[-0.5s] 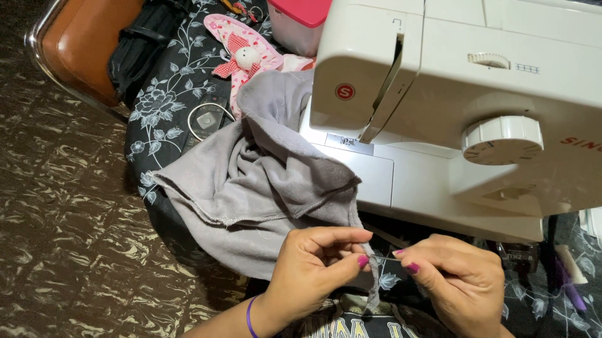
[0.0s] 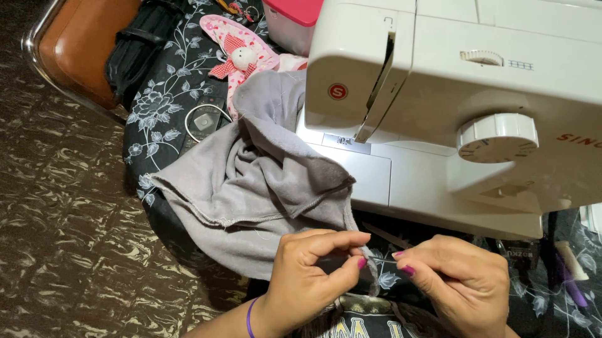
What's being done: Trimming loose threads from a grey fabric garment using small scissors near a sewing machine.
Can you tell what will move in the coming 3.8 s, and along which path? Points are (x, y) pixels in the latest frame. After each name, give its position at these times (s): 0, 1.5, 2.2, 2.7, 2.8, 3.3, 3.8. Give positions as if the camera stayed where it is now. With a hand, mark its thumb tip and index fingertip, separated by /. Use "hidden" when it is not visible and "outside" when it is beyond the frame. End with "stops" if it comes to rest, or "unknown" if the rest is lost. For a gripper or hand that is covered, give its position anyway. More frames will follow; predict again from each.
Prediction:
small yellow-handled scissors: (391, 261) (406, 262) (408, 268) (408, 266) (408, 266) (404, 264) (402, 259)
right hand: (405, 260)/(397, 265) (388, 271)/(385, 256) (399, 268)/(395, 263) (399, 268)/(395, 265) (399, 268)/(395, 264) (399, 268)/(397, 266) (392, 263)/(393, 270)

